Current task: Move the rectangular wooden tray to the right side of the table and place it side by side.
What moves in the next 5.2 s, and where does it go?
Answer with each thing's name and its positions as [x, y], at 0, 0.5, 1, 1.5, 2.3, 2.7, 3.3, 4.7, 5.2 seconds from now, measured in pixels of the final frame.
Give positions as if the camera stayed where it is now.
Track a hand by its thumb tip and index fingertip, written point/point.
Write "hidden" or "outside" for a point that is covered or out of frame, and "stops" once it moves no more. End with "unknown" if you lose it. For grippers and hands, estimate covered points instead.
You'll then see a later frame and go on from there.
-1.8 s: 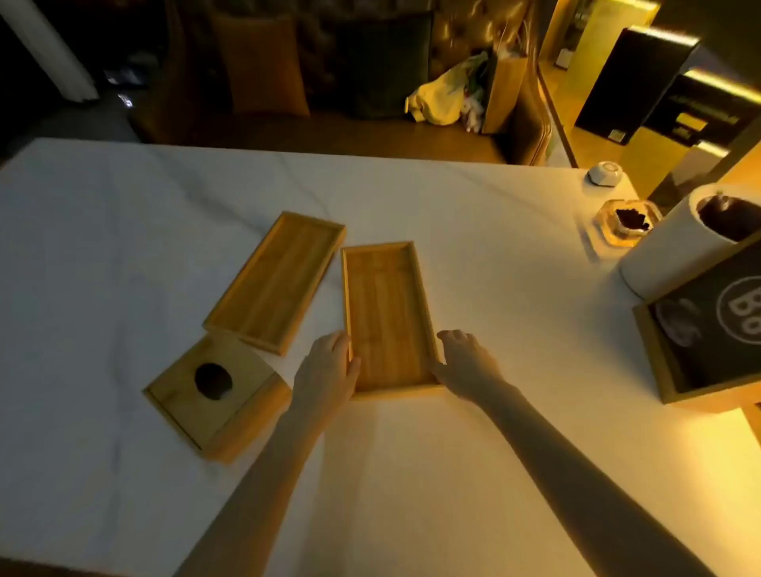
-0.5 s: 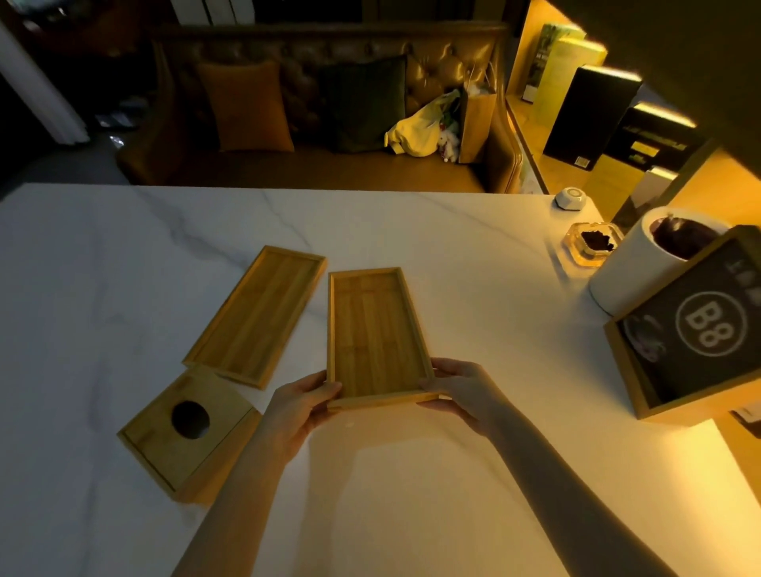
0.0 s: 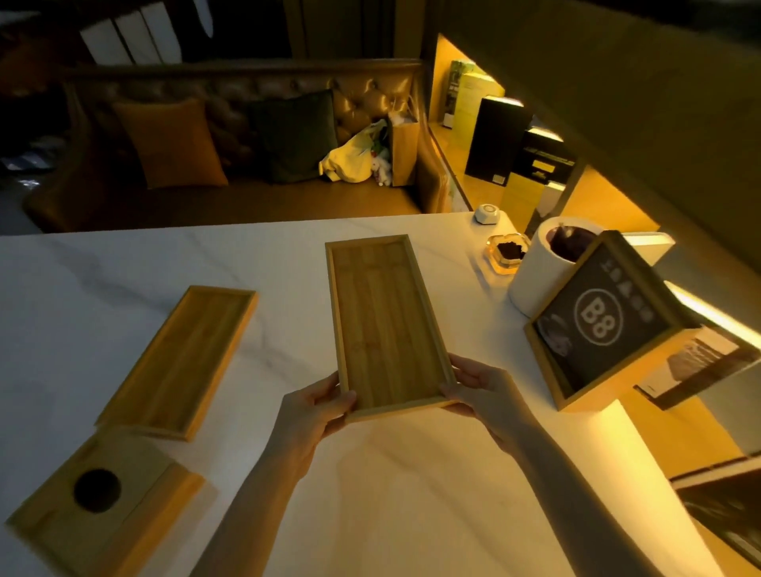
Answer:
rectangular wooden tray: [386, 324] [475, 329] [485, 338] [487, 340] [487, 337] [489, 338] [492, 340] stops
left hand: [353, 396]/[351, 373] [446, 381]/[443, 367] [456, 382]/[449, 369] [461, 381]/[462, 381] [467, 394]/[456, 367] [474, 410]/[462, 373] [485, 411]/[472, 375] [487, 409]/[474, 375] [389, 341]/[373, 362]
right hand: [440, 389]/[439, 356] [524, 389]/[521, 365] [529, 394]/[533, 374] [541, 390]/[535, 376] [519, 420]/[526, 391] [504, 424]/[517, 399] [518, 425]/[527, 406] [514, 415]/[522, 397] [417, 345]/[433, 357]

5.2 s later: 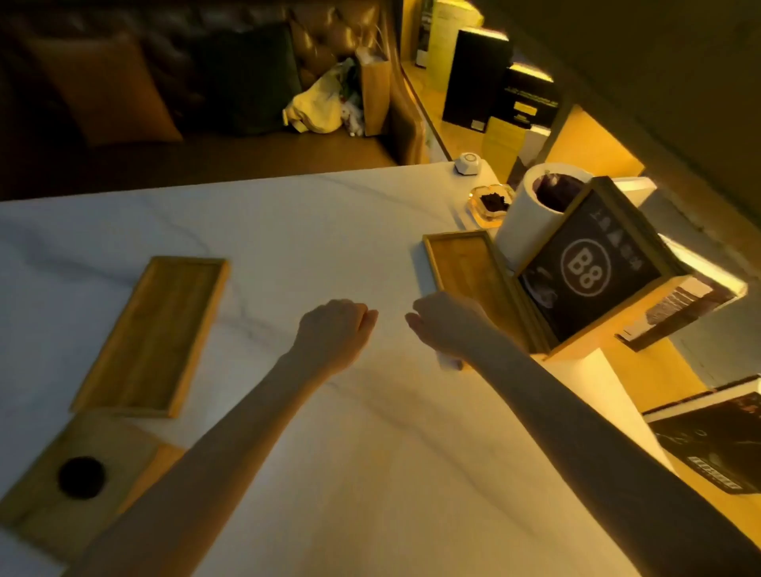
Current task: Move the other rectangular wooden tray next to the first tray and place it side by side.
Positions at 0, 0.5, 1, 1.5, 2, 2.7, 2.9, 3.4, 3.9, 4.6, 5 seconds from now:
rectangular wooden tray: [157, 334] [157, 334] [171, 338] [171, 336] [186, 300] [381, 274] [380, 301] [389, 304] [391, 301] stops
left hand: [375, 305]/[359, 327] [141, 314]/[134, 292] [102, 356]/[99, 340] [102, 344]/[114, 334] [124, 308]/[128, 295] [345, 291]/[338, 276] [342, 319]/[339, 305] [357, 319]/[349, 306] [360, 315]/[357, 318] [361, 323]/[354, 310] [379, 373]/[353, 344]
right hand: [404, 307]/[420, 318] [215, 330]/[229, 294] [166, 372]/[199, 330] [179, 368]/[200, 326] [206, 323]/[211, 293] [422, 308]/[418, 274] [421, 332]/[414, 298] [430, 326]/[423, 313] [436, 324]/[430, 322] [438, 327]/[434, 321] [424, 393]/[432, 363]

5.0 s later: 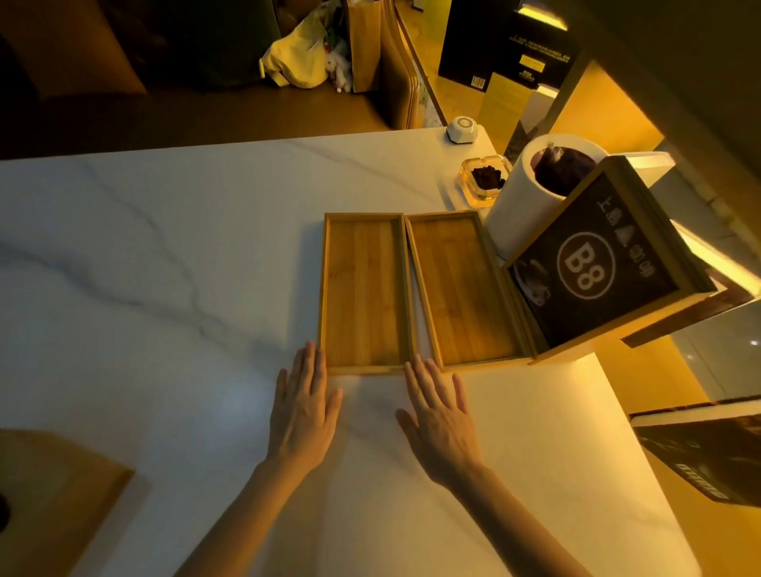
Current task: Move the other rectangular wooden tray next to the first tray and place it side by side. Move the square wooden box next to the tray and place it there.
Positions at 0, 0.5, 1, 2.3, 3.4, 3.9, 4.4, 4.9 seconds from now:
square wooden box with oval hole: [50, 500] [50, 500] [50, 500] [50, 500] [50, 500] [50, 500] [18, 506] [75, 457]
left hand: [342, 385]/[317, 346] [347, 403]/[321, 355] [357, 406]/[333, 360] [351, 398]/[338, 359] [183, 396]/[187, 388] outside outside outside
right hand: [394, 403]/[406, 367] [399, 407]/[415, 370] [410, 410]/[426, 369] [453, 385]/[441, 357] [261, 369]/[280, 347] [32, 492]/[76, 413] [36, 517]/[91, 469] [83, 459]/[141, 403]

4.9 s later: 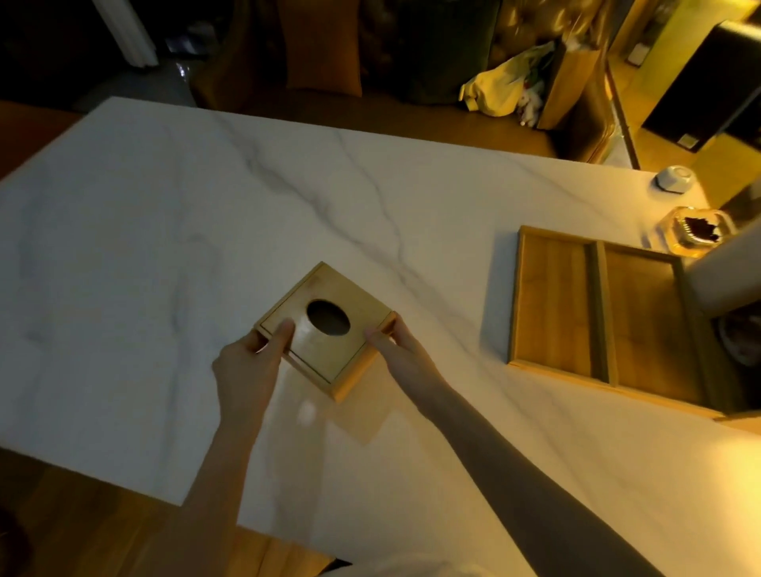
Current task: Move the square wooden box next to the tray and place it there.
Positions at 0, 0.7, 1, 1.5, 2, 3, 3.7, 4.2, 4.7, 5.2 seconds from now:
square wooden box with oval hole: [327, 327] [568, 368] [678, 434] [713, 486] [723, 492] [736, 491] [752, 485] outside outside outside
left hand: [290, 319]/[293, 344] [533, 344]/[513, 367] [650, 394]/[628, 411] [684, 443]/[660, 460] [687, 454]/[659, 472] [759, 529]/[701, 426] [746, 509]/[725, 421] outside outside outside
right hand: [363, 322]/[381, 306] [626, 389]/[625, 365] [745, 476]/[742, 455] outside outside [737, 526]/outside [758, 523]/outside outside outside outside

